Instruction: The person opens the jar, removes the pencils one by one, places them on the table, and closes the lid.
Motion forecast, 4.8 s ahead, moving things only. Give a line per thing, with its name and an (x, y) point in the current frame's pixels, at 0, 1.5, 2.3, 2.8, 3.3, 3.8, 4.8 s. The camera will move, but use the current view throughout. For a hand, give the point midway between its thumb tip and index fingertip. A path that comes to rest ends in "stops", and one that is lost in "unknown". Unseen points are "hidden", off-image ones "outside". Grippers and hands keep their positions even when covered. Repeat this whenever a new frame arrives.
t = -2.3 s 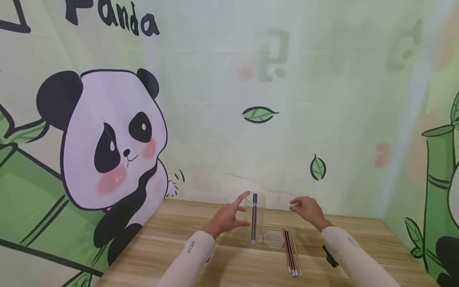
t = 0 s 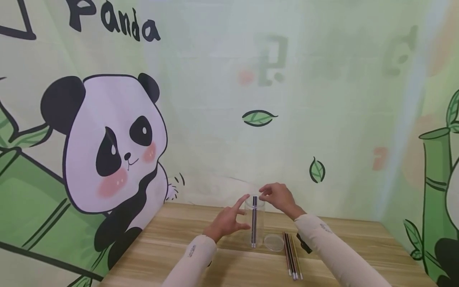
blue striped pencil: (255, 222) (255, 221) (257, 214) (260, 202) (264, 191) (270, 180) (294, 205)
right hand: (255, 191) (251, 195) (254, 186) (256, 176) (262, 165) (271, 155) (287, 175)

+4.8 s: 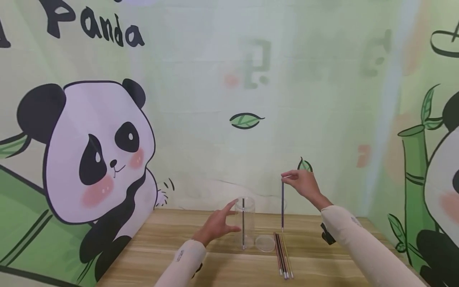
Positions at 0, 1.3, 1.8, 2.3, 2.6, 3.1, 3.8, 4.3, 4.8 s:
blue striped pencil: (283, 204) (290, 247) (290, 251) (296, 253) stops
right hand: (275, 175) (280, 214) (281, 220) (281, 221) (281, 224) (280, 213) (262, 190) (247, 191) (242, 193)

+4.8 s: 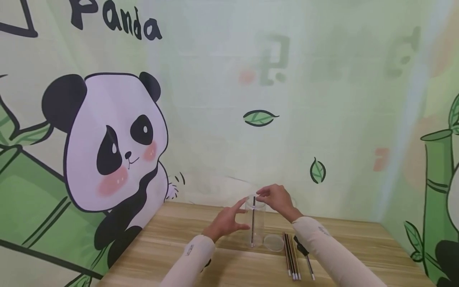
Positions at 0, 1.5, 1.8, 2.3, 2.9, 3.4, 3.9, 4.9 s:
black striped pencil: (253, 222) (254, 217) (256, 210) (262, 197) (268, 182) (277, 177) (292, 202) (299, 246)
right hand: (252, 192) (252, 189) (254, 182) (260, 170) (268, 156) (276, 151) (285, 173) (290, 214)

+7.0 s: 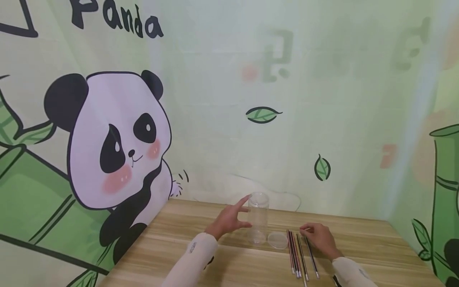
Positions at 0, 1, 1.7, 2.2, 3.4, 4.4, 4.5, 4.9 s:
clear round jar lid: (278, 239) (278, 239) (282, 209) (279, 189) (261, 197) stops
right hand: (292, 223) (269, 232) (271, 206) (266, 187) (253, 194) stops

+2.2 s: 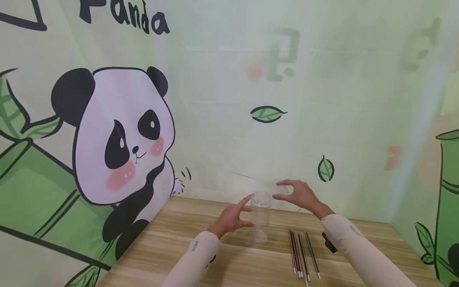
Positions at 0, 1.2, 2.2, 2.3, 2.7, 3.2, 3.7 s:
clear round jar lid: (282, 189) (264, 197) stops
right hand: (269, 187) (255, 193) stops

